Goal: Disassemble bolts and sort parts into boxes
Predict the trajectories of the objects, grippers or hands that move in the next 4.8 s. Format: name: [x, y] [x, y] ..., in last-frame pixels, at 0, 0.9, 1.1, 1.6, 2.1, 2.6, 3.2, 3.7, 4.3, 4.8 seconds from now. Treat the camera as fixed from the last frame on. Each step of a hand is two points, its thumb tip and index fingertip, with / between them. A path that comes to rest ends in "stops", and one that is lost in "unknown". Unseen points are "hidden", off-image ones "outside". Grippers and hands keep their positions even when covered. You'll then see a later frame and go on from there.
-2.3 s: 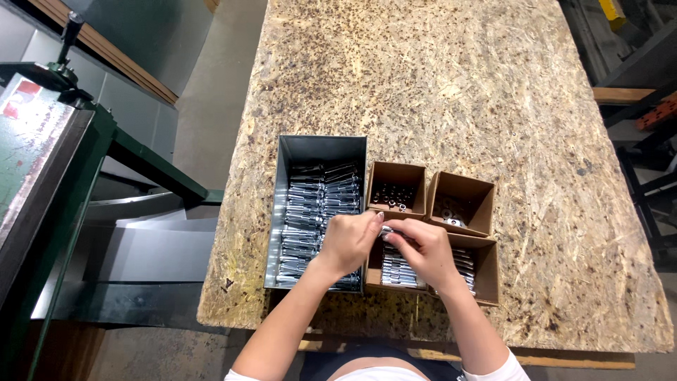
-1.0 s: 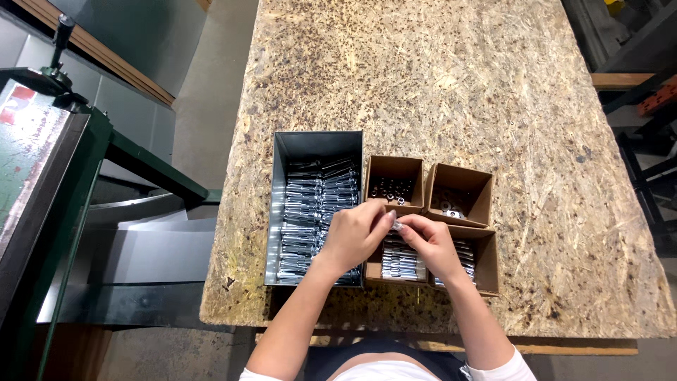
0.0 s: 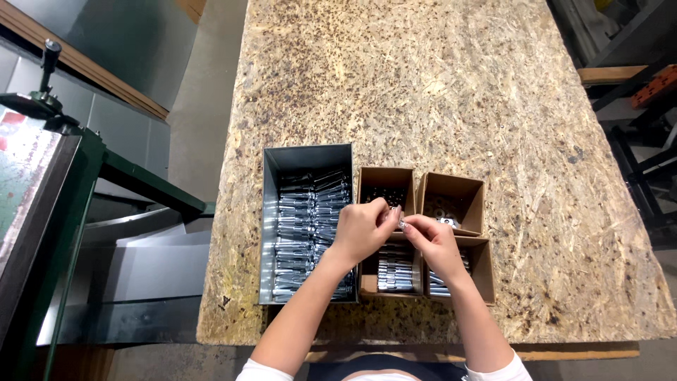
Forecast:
silver anchor bolt: [401, 224] [409, 192] [429, 189] [443, 195] [458, 200] [480, 203] [495, 207] [444, 220] [444, 236] [449, 258]
left hand: [399, 211]/[385, 219] [403, 171]/[393, 187] [406, 178]/[395, 181] [397, 193]/[396, 194] [453, 189]/[458, 179] [475, 200]/[479, 187] [442, 218]/[440, 215] [429, 234]/[426, 224] [380, 251]/[379, 253] [385, 264]/[389, 259]
right hand: [403, 222]/[395, 223] [418, 197]/[411, 197] [432, 196]/[425, 195] [449, 199]/[443, 197] [458, 201]/[453, 195] [480, 203]/[474, 198] [501, 212]/[497, 210] [441, 219]/[434, 217] [451, 245]/[445, 241] [452, 267]/[451, 256]

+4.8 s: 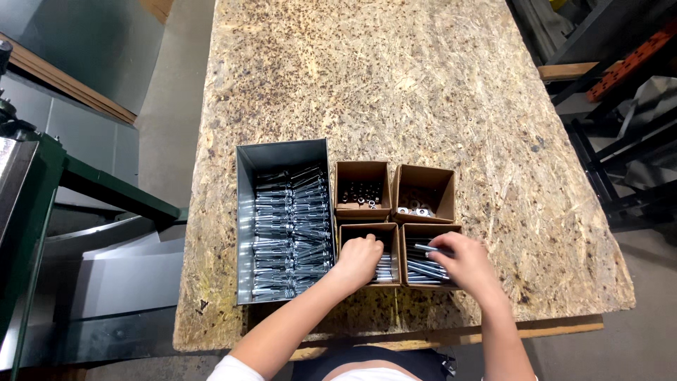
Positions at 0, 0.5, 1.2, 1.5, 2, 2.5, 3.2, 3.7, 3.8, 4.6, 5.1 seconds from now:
silver anchor bolt: hidden hidden hidden hidden hidden [313, 213] [356, 243] [366, 241] [370, 239] [365, 246] [350, 249]
left hand: [367, 259]/[370, 255] [340, 250]/[333, 256] [294, 244]/[297, 245] [315, 271]/[317, 264] [314, 275]/[323, 267] [320, 214]/[310, 206] [350, 239]/[346, 239] [357, 238]/[360, 231] [361, 244]/[368, 230] [355, 247]/[363, 236] [339, 247]/[348, 236]
right hand: [430, 258]/[429, 247] [430, 251]/[426, 249] [419, 255]/[421, 246] [420, 234]/[416, 229] [423, 230]/[419, 226] [342, 241]/[338, 218] [359, 246]/[349, 242] [374, 245]/[366, 237] [375, 243]/[367, 237] [371, 246]/[362, 245] [358, 253]/[348, 251]

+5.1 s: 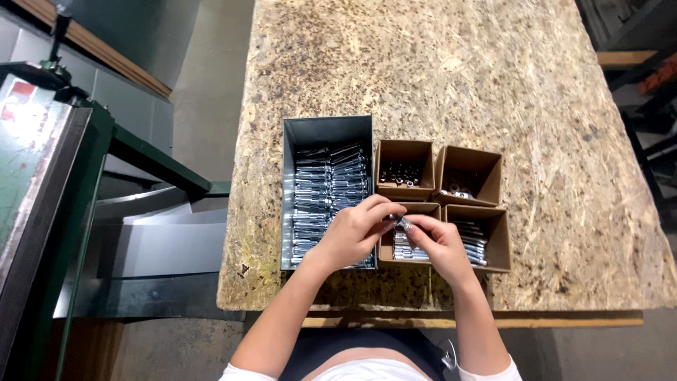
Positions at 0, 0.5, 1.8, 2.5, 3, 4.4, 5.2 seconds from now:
silver anchor bolt: [401, 222] [396, 205] [458, 199] [492, 194] [509, 212] [447, 227] [478, 227]
left hand: [393, 218]/[402, 208] [395, 183]/[376, 208] [415, 174]/[414, 172] [473, 166]/[477, 152] [467, 185]/[468, 185] [394, 221]/[393, 221] [406, 244]/[405, 244]
right hand: [407, 227]/[396, 225] [401, 210]/[394, 202] [466, 201]/[459, 194] [493, 202]/[497, 196] [512, 219]/[514, 212] [450, 239]/[445, 229] [481, 235]/[480, 226]

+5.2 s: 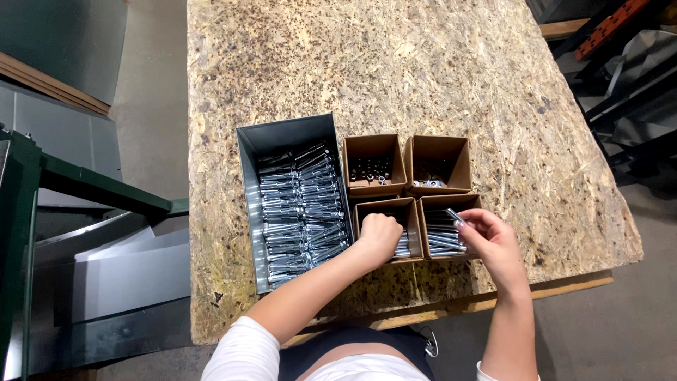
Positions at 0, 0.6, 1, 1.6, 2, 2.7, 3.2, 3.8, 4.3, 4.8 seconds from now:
silver anchor bolt: [456, 217] [437, 232] hidden hidden hidden hidden hidden hidden hidden hidden
silver anchor bolt: hidden hidden hidden hidden hidden [319, 229] [372, 243] [376, 235] stops
left hand: [385, 241]/[385, 241] [356, 251]/[346, 256] [304, 251]/[299, 260] [316, 251]/[316, 248] [343, 271]/[337, 262] [318, 227]/[299, 211] [364, 246]/[363, 234] [360, 227]/[364, 225] [368, 236]/[370, 231] [369, 233]/[369, 224]
right hand: [459, 225]/[458, 215] [443, 237]/[443, 229] [455, 228]/[448, 226] [410, 235]/[407, 232] [420, 232]/[417, 232] [404, 234]/[399, 231] [380, 247]/[371, 238] [385, 243]/[382, 233] stops

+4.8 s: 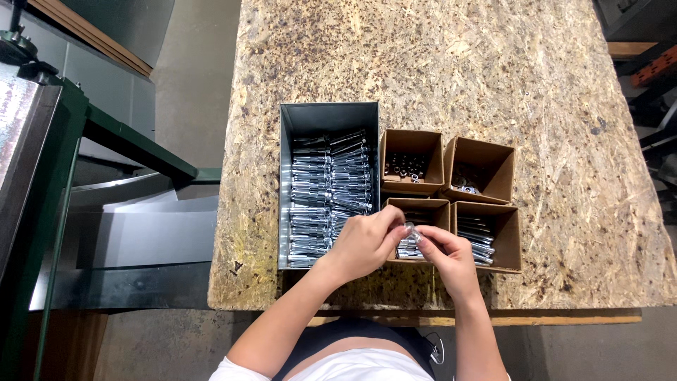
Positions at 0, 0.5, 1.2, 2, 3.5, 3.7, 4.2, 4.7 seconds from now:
silver anchor bolt: [413, 233] [415, 233] [421, 230] [437, 217] [491, 173] [507, 176] [553, 203] [494, 208]
left hand: [404, 229]/[405, 219] [411, 223]/[405, 222] [421, 215]/[409, 217] [421, 174]/[412, 184] [490, 178]/[499, 159] [497, 161]/[508, 144] [470, 187]/[472, 184] [494, 195]/[496, 188]
right hand: [417, 238]/[412, 232] [418, 236]/[412, 230] [424, 232]/[423, 224] [445, 224]/[440, 217] [497, 177]/[491, 170] [512, 184]/[507, 177] [560, 208]/[553, 200] [502, 208]/[494, 202]

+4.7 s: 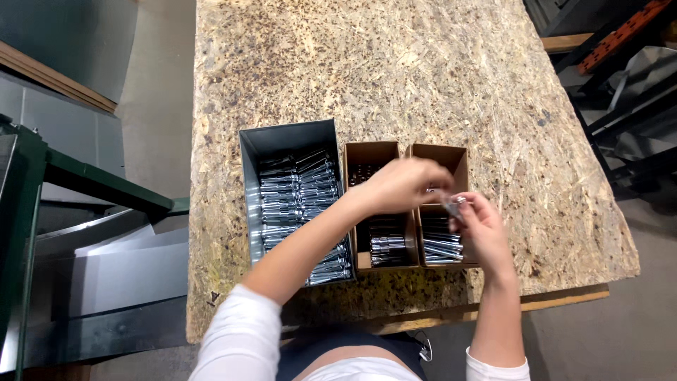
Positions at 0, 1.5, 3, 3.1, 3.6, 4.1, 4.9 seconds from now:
silver anchor bolt: [454, 205] [435, 231] hidden hidden hidden hidden hidden
left hand: [448, 194]/[450, 187] [383, 253]/[375, 250] [300, 198]/[301, 187] [302, 182]/[303, 168] [296, 164]/[294, 163] [294, 148]/[290, 148] [368, 217]/[368, 210]
right hand: [461, 205]/[453, 199] [445, 237]/[443, 232] [378, 232]/[372, 231] [381, 229]/[373, 229] [388, 231]/[381, 232] [386, 226]/[378, 226] [377, 230]/[369, 221]

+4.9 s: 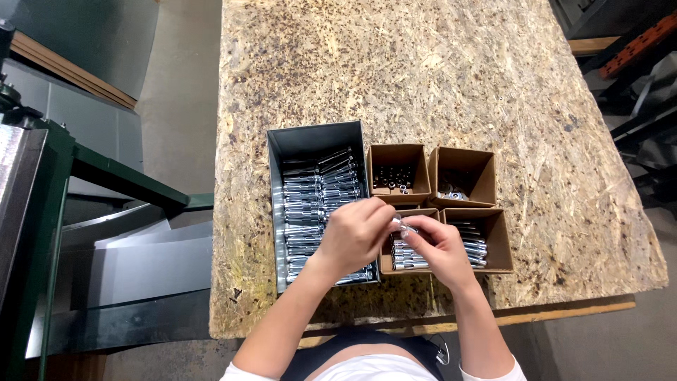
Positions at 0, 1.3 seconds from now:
silver anchor bolt: [401, 225] [416, 237]
left hand: [398, 221]/[397, 213] [408, 228]/[410, 225]
right hand: [403, 234]/[396, 224] [421, 244]/[414, 238]

